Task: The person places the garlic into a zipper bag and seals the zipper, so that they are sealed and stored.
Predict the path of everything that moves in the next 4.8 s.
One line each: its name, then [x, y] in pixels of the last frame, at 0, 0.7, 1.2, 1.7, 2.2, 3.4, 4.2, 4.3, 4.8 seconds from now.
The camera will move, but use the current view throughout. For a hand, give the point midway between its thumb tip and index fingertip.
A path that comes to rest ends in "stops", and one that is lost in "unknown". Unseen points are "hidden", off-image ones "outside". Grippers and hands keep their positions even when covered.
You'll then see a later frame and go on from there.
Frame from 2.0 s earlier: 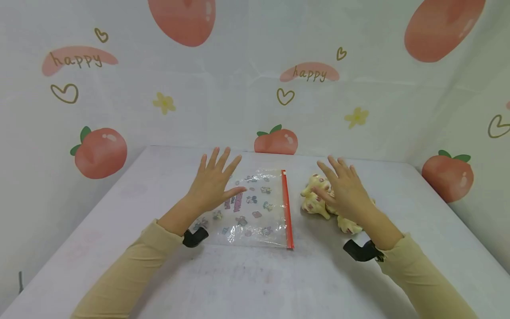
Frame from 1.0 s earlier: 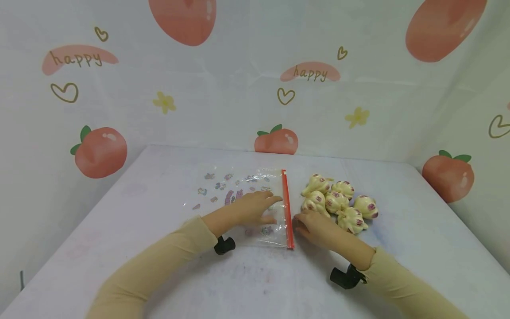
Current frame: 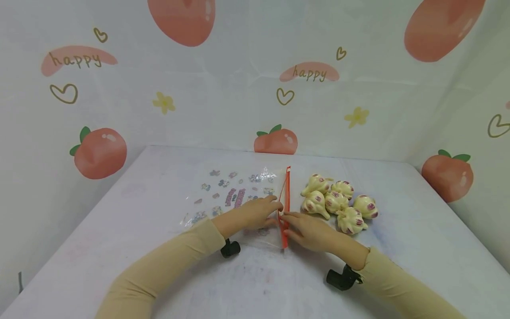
white and purple garlic bulb: [315, 203] [315, 203] [315, 203] [315, 203] [315, 203] [312, 202] [314, 195] [314, 194] [314, 188]
left hand: [278, 219] [272, 209] [268, 201] [264, 194] [263, 191] stops
right hand: [280, 226] [282, 225] [282, 228] [283, 226] [296, 205] [310, 202] [314, 194] [314, 192] [312, 189]

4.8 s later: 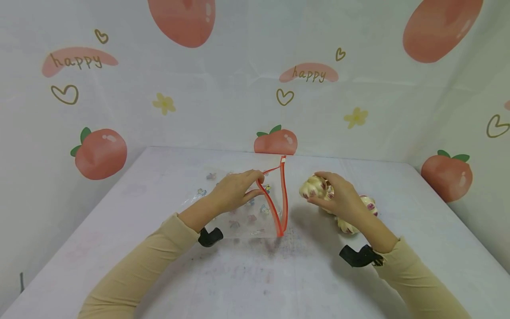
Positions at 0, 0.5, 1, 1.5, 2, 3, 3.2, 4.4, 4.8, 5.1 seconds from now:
white and purple garlic bulb: [314, 188] [308, 188] [295, 192] [284, 193] [276, 194] [257, 202] [256, 201] [253, 203] stops
left hand: [260, 189] [260, 188] [261, 188] [261, 187] [261, 184] [259, 180] [258, 179] [255, 181] stops
right hand: [311, 189] [307, 188] [292, 193] [280, 193] [272, 195] [281, 193] [289, 190] [336, 196] [346, 206] [349, 214]

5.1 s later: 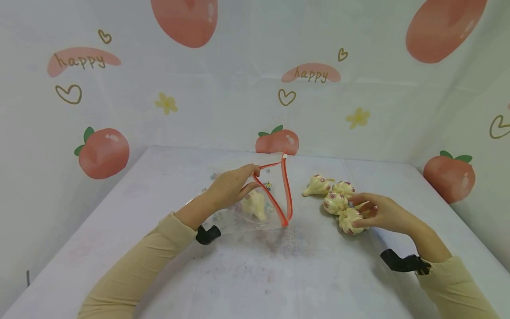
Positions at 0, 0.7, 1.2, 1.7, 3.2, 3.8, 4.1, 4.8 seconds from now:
white and purple garlic bulb: [351, 221] [351, 220] [350, 220] [350, 217] [327, 191] [315, 189] [308, 188] [295, 191]
right hand: [350, 214] [348, 220] [348, 220] [348, 218] [327, 194] [316, 190] [309, 189] [295, 191]

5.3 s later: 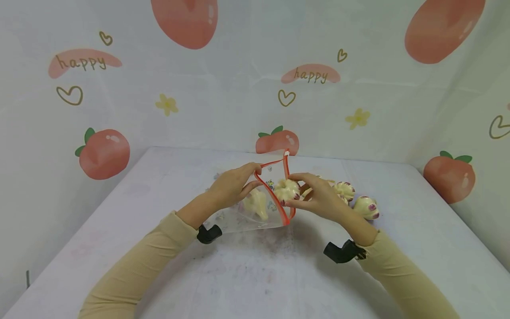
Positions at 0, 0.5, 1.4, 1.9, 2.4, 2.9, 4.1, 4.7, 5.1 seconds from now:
clear patterned bag with red zipper: [248, 200] [248, 199] [253, 196] [254, 194] [254, 194] [253, 193] [250, 179] [253, 185] [252, 186]
white and purple garlic bulb: [256, 202] [256, 202] [254, 202] [252, 202] [252, 201] [250, 201] [248, 187] [248, 194] [247, 194]
white and purple garlic bulb: [287, 191] [279, 193] [272, 198] [269, 201] [268, 204] [266, 207] [264, 188] [264, 195] [264, 197]
left hand: [258, 180] [259, 180] [261, 177] [260, 172] [261, 173] [257, 169] [238, 148] [244, 154] [244, 156]
right hand: [285, 193] [279, 194] [272, 198] [276, 199] [275, 197] [290, 190] [330, 185] [342, 189] [360, 192]

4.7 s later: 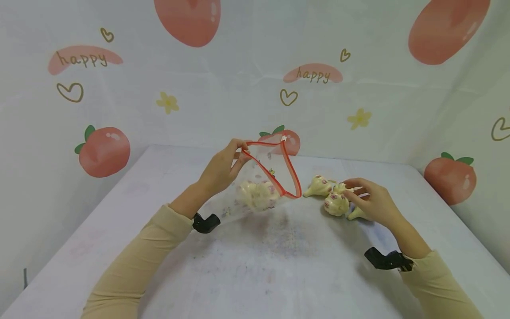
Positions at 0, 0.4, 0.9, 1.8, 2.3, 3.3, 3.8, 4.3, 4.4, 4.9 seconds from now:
white and purple garlic bulb: [359, 213] [359, 213] [359, 213] [367, 208] [370, 203] [361, 186] [355, 180] [345, 176] [343, 175] [332, 175]
left hand: [246, 154] [246, 155] [247, 157] [250, 160] [250, 161] stops
right hand: [344, 189] [361, 193] [364, 203] [363, 208] [368, 203] [360, 184] [353, 179] [342, 175] [339, 175] [327, 174]

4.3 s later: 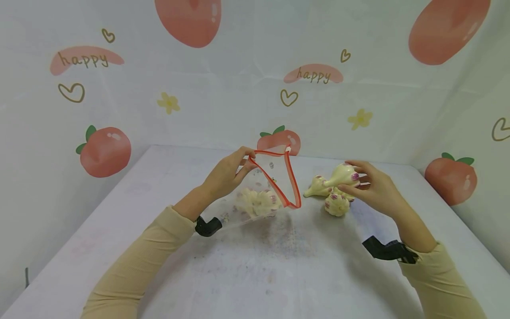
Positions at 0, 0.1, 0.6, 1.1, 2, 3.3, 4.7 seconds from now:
white and purple garlic bulb: [345, 175] [343, 175] [331, 174] [320, 174] [299, 177] [283, 179] [256, 182]
right hand: [342, 175] [339, 175] [327, 175] [317, 175] [294, 179] [281, 178] [309, 177]

